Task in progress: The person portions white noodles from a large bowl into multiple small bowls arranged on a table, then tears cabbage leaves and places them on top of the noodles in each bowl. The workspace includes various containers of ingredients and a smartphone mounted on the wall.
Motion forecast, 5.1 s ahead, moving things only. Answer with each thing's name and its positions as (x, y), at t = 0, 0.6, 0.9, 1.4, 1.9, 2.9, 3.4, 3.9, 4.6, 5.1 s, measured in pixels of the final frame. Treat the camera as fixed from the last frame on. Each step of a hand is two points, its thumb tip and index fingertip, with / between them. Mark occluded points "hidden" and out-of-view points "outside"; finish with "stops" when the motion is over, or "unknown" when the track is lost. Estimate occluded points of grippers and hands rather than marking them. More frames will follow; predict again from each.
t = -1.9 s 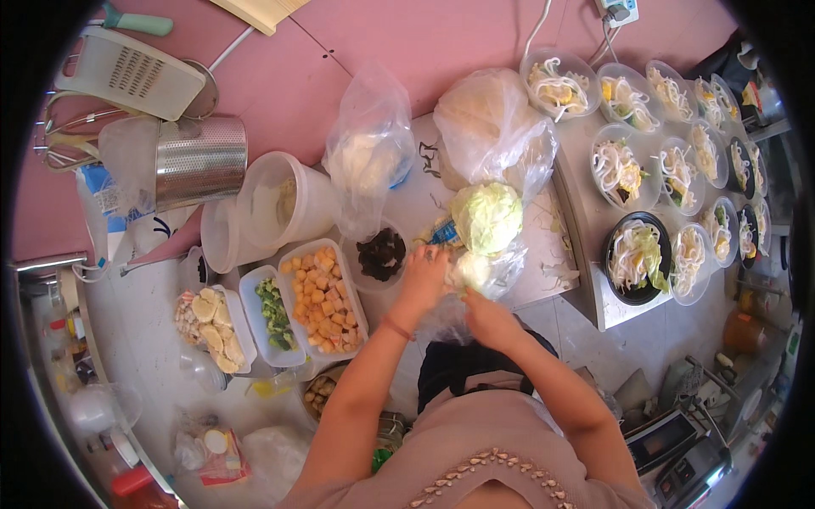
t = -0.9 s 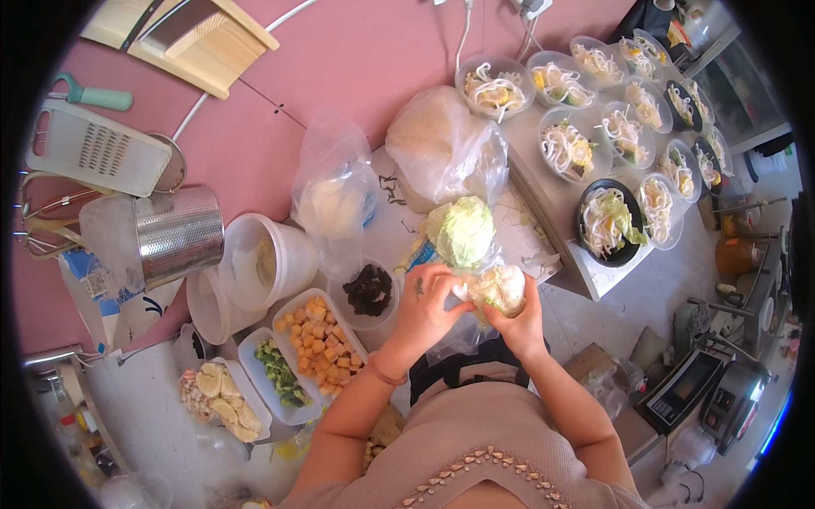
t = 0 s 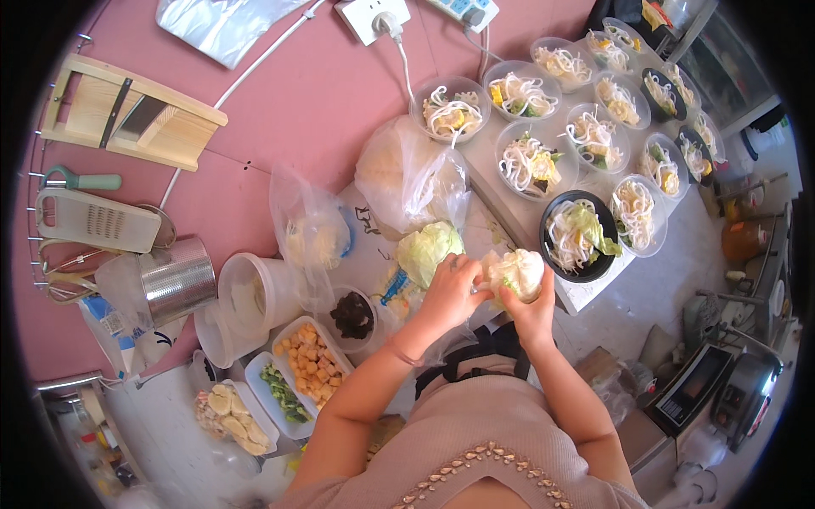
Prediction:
small pale cabbage heart: (518, 274) (507, 280) (509, 286) (508, 295) (517, 283) (502, 284) (497, 271) (522, 269) (510, 266) (527, 266)
green-white cabbage leaf: hidden hidden hidden hidden hidden hidden (480, 259) (529, 166) stops
left hand: (486, 292)/(478, 279) (453, 258)/(443, 242) (487, 284)/(482, 263) (478, 296)/(466, 290) (474, 278)/(466, 233) (475, 264)/(470, 256) (492, 269)/(486, 249) (517, 191)/(497, 161) (491, 268)/(478, 253) (503, 292)/(506, 253)
right hand: (503, 286)/(529, 259) (497, 300)/(519, 263) (499, 308)/(525, 259) (499, 309)/(523, 271) (531, 290)/(532, 266) (496, 308)/(522, 254) (517, 292)/(525, 254) (534, 292)/(545, 260) (510, 285)/(531, 255) (537, 276)/(539, 244)

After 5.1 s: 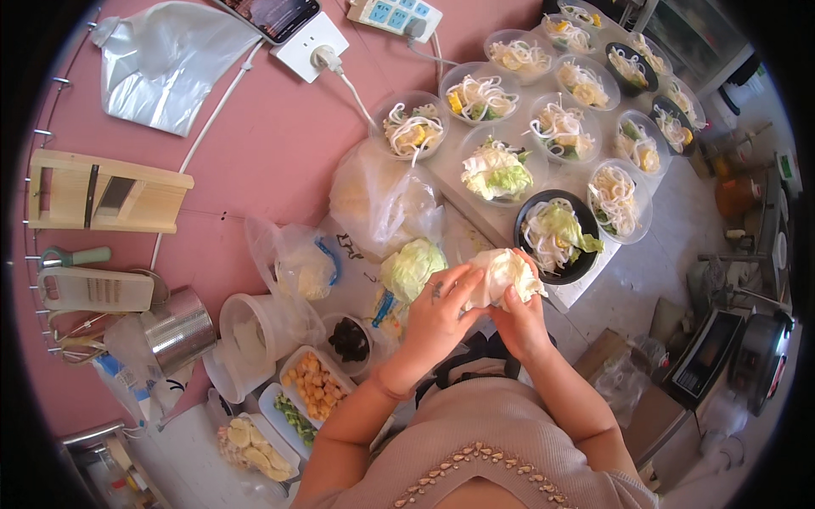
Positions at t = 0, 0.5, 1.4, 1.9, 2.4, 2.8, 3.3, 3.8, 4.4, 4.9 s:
small pale cabbage heart: (502, 277) (500, 288) (446, 309) (415, 339) (415, 339) (415, 339) (415, 338) (416, 337) (418, 324) (441, 318)
pale cabbage leaf: hidden hidden hidden hidden (531, 268) (549, 235) stops
pale cabbage leaf: hidden hidden (410, 308) (386, 312) (406, 294) (485, 286) (617, 223) (614, 203) stops
left hand: (481, 306)/(478, 269) (476, 312)/(478, 276) (393, 308)/(391, 303) (375, 318)/(373, 318) (392, 290)/(396, 285) (467, 284)/(461, 282) (439, 276)/(431, 262) (419, 343)/(404, 331) (440, 352)/(439, 346) (440, 327)/(431, 295)
right hand: (511, 288)/(514, 251) (484, 316)/(502, 258) (457, 318)/(448, 298) (410, 301)/(415, 275) (530, 249)/(534, 238) (504, 276)/(504, 256) (629, 207)/(618, 205) (443, 342)/(439, 329) (439, 326)/(431, 319) (470, 311)/(452, 293)

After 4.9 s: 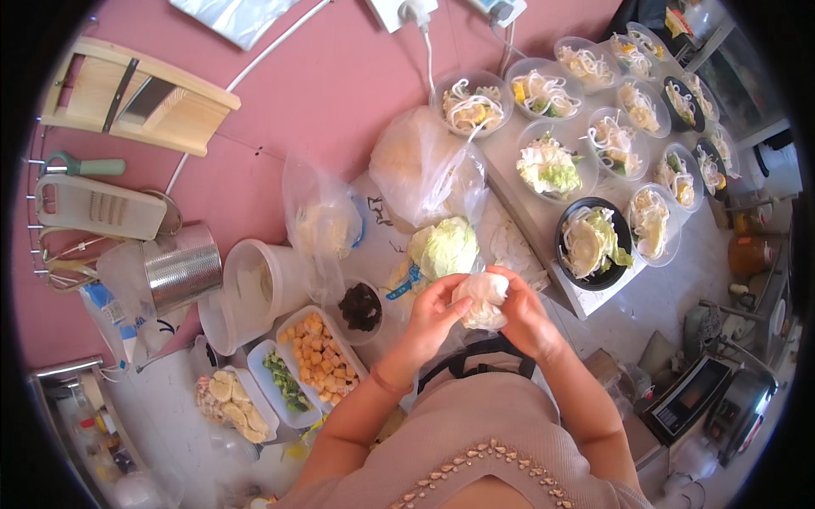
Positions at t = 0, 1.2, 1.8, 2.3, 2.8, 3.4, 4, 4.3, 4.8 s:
small pale cabbage heart: (481, 298) (521, 265) (537, 260) (532, 274) (531, 273) (551, 265) (557, 238) (537, 241) (538, 270)
pale cabbage leaf: hidden hidden hidden hidden (483, 251) (472, 227) (473, 110) stops
left hand: (469, 308)/(464, 274) (500, 286)/(491, 277) (491, 293)/(485, 278) (516, 292)/(513, 248) (504, 266)/(507, 256) (485, 239)/(486, 225) (538, 266)/(528, 224) (513, 259)/(505, 222) (517, 296)/(521, 248)
right hand: (508, 297)/(489, 275) (518, 278)/(539, 254) (522, 270)/(549, 247) (539, 279)/(531, 253) (538, 283)/(537, 260) (570, 264)/(565, 248) (559, 250)/(570, 237) (535, 262)/(556, 244) (535, 271)/(533, 258)

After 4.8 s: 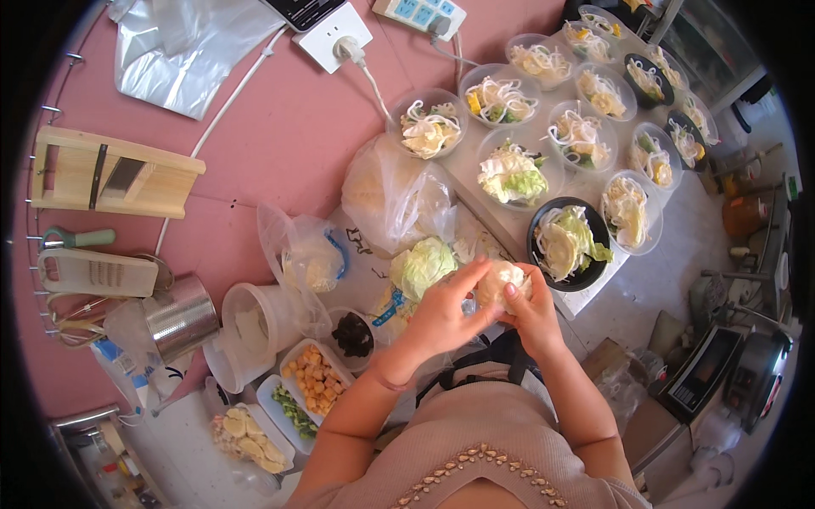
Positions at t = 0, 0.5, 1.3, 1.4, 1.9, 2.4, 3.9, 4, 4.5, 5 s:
small pale cabbage heart: (502, 285) (497, 297) (497, 304) (501, 303) (523, 315) (588, 323) (638, 406) (633, 397) hidden hidden
green cabbage head: (423, 267) (423, 267) (423, 267) (423, 267) (423, 267) (423, 267) (431, 269) (432, 271) (447, 276) (447, 269)
pale cabbage leaf: hidden hidden hidden hidden hidden (521, 244) (576, 134) stops
left hand: (491, 310)/(488, 263) (489, 318)/(497, 276) (476, 308)/(489, 285) (480, 309)/(494, 285) (492, 313)/(514, 300) (530, 242)/(541, 230) (426, 290)/(403, 252) (429, 291)/(410, 252) (424, 297)/(424, 296) (453, 300)/(451, 291)
right hand: (506, 283)/(505, 269) (494, 297)/(498, 276) (501, 304)/(499, 287) (505, 301)/(501, 286) (510, 321)/(501, 312) (572, 329)/(564, 307) (627, 401)/(643, 399) (601, 382)/(611, 373) (471, 285)/(473, 243) (477, 301)/(474, 281)

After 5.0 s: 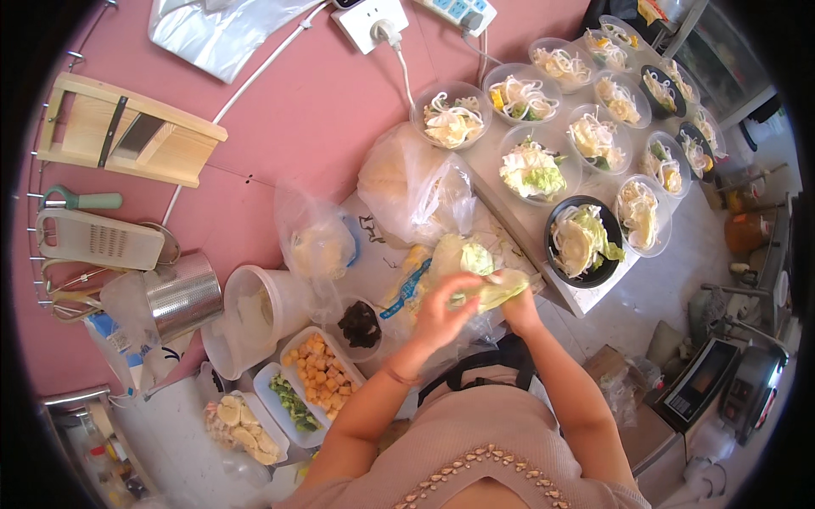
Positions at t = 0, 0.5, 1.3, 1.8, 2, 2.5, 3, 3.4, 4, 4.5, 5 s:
green cabbage head: (460, 261) (460, 261) (460, 261) (460, 261) (460, 261) (460, 261) (460, 261) (464, 265) (456, 275) (430, 277) (439, 270)
light green cabbage leaf: (493, 290) (509, 260) (490, 259) (492, 276) (511, 288) (597, 143) (620, 140) stops
ragged cabbage leaf scrap: hidden hidden hidden hidden (536, 307) (646, 272) (602, 256) (657, 399) hidden hidden hidden
left hand: (468, 291)/(466, 283) (478, 267)/(466, 256) (476, 272)/(470, 236) (501, 278)/(499, 262) (535, 280)/(524, 271) (598, 121)/(583, 110) (574, 274)/(573, 225) (456, 274)/(429, 248) (454, 294)/(436, 261) (438, 280)/(418, 268) (455, 299)/(451, 280)
right hand: (489, 295)/(487, 275) (515, 272)/(519, 253) (488, 290)/(488, 270) (511, 278)/(517, 267) (571, 246)/(566, 252) (683, 253)/(670, 249) (636, 269)/(634, 256) (655, 401)/(664, 400) (465, 301)/(490, 255) (456, 305)/(471, 273) (496, 292)/(494, 255)

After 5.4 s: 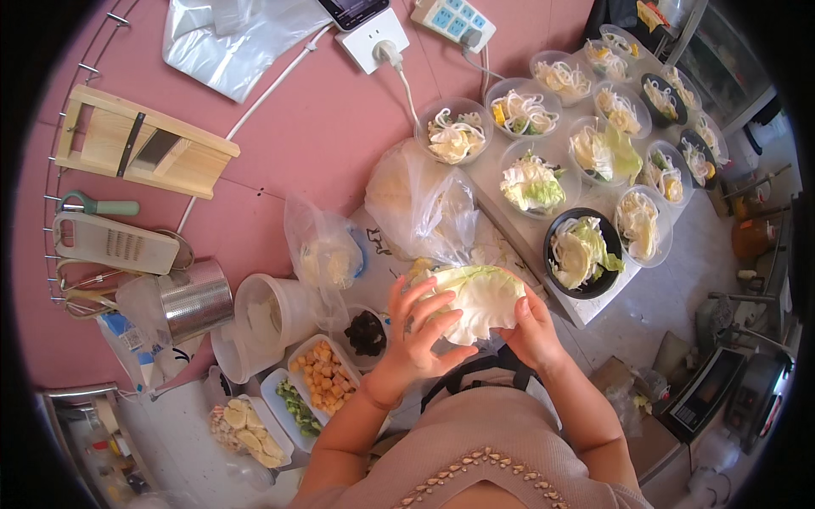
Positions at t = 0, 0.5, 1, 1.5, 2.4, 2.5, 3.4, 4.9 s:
green cabbage head: (441, 281) (441, 281) (441, 281) (441, 281) (441, 281) (443, 278) (457, 271) (476, 269)
broad light green cabbage leaf: (479, 300) (467, 289) (472, 282) (477, 289) (521, 110) stops
crinkled whitish cabbage leaf: hidden hidden hidden hidden hidden hidden (418, 292) (437, 273)
left hand: (474, 342)/(463, 319) (489, 320)/(479, 293) (465, 292)/(460, 280) (448, 255)/(458, 251) (452, 293)/(437, 273) (445, 296)/(428, 274) (404, 275)/(403, 281) (428, 275)/(438, 264)
right hand: (520, 298)/(496, 270) (505, 300)/(496, 272) (480, 295)/(488, 260) (478, 256)/(469, 248) (516, 236)/(513, 222) (505, 263)/(502, 248) (467, 287)/(480, 269) (485, 281)/(502, 256)

